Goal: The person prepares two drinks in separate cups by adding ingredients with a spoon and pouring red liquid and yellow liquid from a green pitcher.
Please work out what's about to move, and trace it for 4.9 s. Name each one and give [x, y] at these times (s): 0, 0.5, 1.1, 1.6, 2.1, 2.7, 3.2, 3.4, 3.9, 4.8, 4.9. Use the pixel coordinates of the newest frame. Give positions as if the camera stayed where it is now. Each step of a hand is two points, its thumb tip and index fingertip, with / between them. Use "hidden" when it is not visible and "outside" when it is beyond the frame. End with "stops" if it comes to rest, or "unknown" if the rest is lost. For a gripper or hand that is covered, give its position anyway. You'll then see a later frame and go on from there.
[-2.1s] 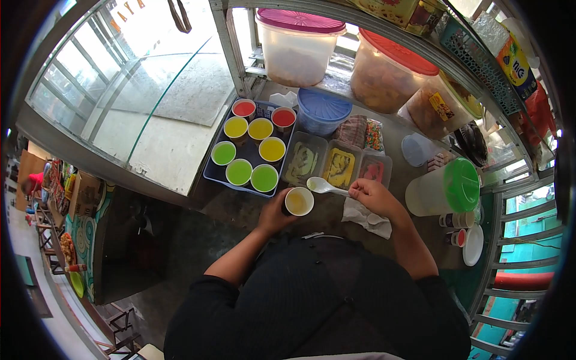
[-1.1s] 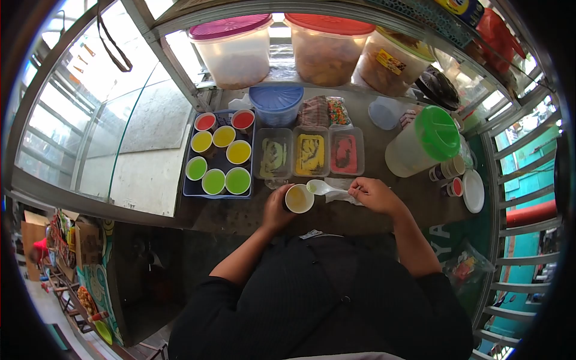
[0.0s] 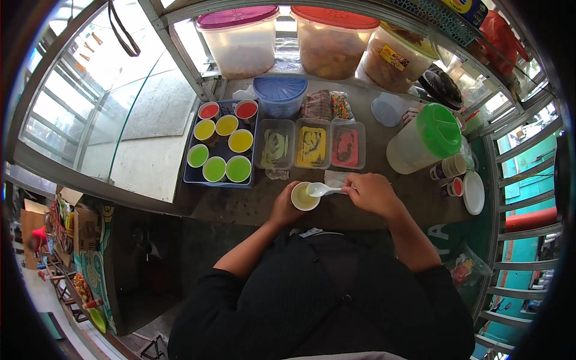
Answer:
paper cup with white rim: [305, 196] [307, 195] [293, 191] [296, 187] [297, 184] stops
white plastic spoon: [327, 190] [329, 191] [334, 163] [362, 142] [349, 154] [356, 155] [355, 154] [335, 167] [322, 173] stops
left hand: [311, 205]/[299, 182] [311, 205]/[301, 182] [296, 204]/[285, 178] [299, 201]/[288, 174] [300, 198]/[289, 171] [303, 196]/[290, 170] stops
right hand: [344, 190]/[350, 186] [346, 189]/[352, 186] [354, 165]/[355, 171] [371, 146]/[375, 148] [362, 157]/[364, 155] [370, 160]/[372, 159] [373, 158]/[373, 158] [356, 166]/[356, 166] [341, 169]/[344, 167] stops

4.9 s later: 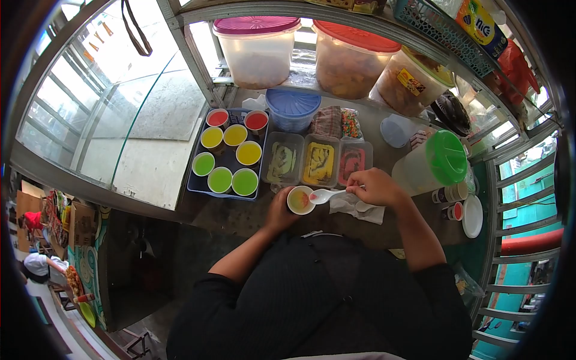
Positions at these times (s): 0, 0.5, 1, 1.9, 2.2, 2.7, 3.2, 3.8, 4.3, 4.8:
paper cup with white rim: [301, 200] [301, 201] [302, 200] [303, 201] [301, 203] [335, 217] [371, 221] [378, 224] [365, 236] [362, 241]
white plastic spoon: [329, 194] [330, 194] [329, 197] [327, 201] [357, 173] [372, 178] stops
clear pitcher with green lid: [431, 164] [431, 164] [431, 164] [431, 164] [431, 164] [431, 164] [431, 164] [429, 173] [414, 205] [406, 212]
left hand: [306, 210]/[294, 187] [305, 210]/[293, 188] [305, 211]/[295, 187] [304, 212]/[296, 188] [303, 212]/[295, 188] [343, 228]/[328, 205] [378, 228]/[364, 211] [381, 234]/[371, 216] [367, 246]/[359, 229] [367, 249]/[356, 235]
right hand: [350, 190]/[351, 189] [350, 189]/[352, 187] [348, 191]/[351, 190] [346, 196]/[347, 206] [372, 180]/[368, 189] [404, 182]/[395, 180] [462, 162]/[465, 152] [456, 163]/[460, 151] [429, 209]/[437, 195] [415, 227]/[422, 219]

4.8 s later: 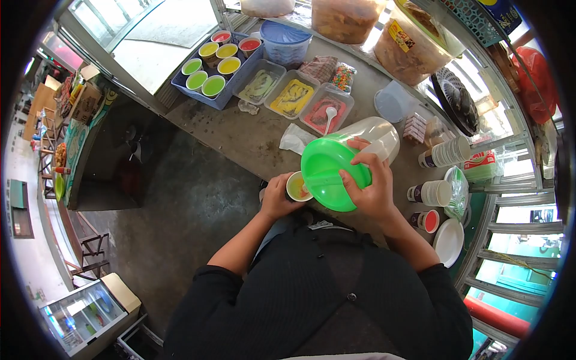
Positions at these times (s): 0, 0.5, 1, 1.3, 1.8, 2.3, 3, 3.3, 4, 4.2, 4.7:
clear pitcher with green lid: [349, 164] [354, 158] [348, 160] [349, 160] [353, 157] [349, 159] [349, 157] [349, 158] [350, 155] stops
right hand: [344, 173]/[353, 163] [359, 157]/[373, 144] [343, 167]/[354, 154] [344, 165]/[355, 152] [355, 155]/[367, 144] [343, 166]/[354, 153] [342, 161]/[355, 149] [343, 162]/[354, 150] [343, 158]/[355, 146] [344, 158]/[356, 147] [352, 152]/[365, 140]

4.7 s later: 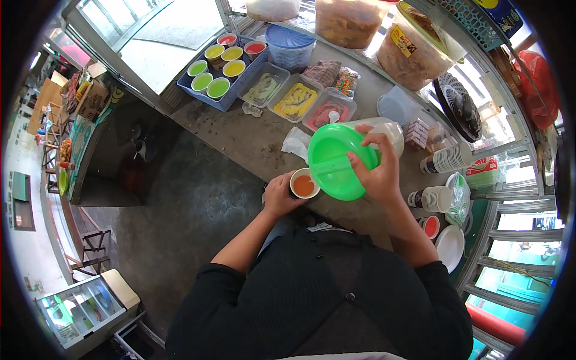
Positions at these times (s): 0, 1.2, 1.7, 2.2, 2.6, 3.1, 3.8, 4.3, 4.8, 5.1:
paper cup with white rim: [304, 184] [305, 182] [305, 182] [305, 182] [305, 181] [306, 181] [307, 180] [308, 177] [320, 160] [301, 160]
clear pitcher with green lid: [353, 157] [357, 154] [354, 159] [358, 155] [355, 157] [354, 156] [354, 152] [359, 154] [405, 129] [415, 128]
left hand: [307, 196]/[297, 173] [308, 196]/[298, 173] [310, 195]/[299, 173] [309, 195]/[298, 172] [309, 194]/[299, 172] [318, 193]/[307, 167] [317, 193]/[306, 167] [319, 187]/[308, 164] [331, 173]/[320, 148] [314, 176]/[304, 151]
right hand: [351, 155]/[364, 144] [358, 150]/[370, 140] [345, 162]/[357, 153] [357, 152]/[369, 143] [345, 161]/[356, 150] [344, 159]/[356, 150] [344, 155]/[355, 145] [355, 154]/[367, 144] [434, 113]/[444, 107] [449, 120]/[455, 112]

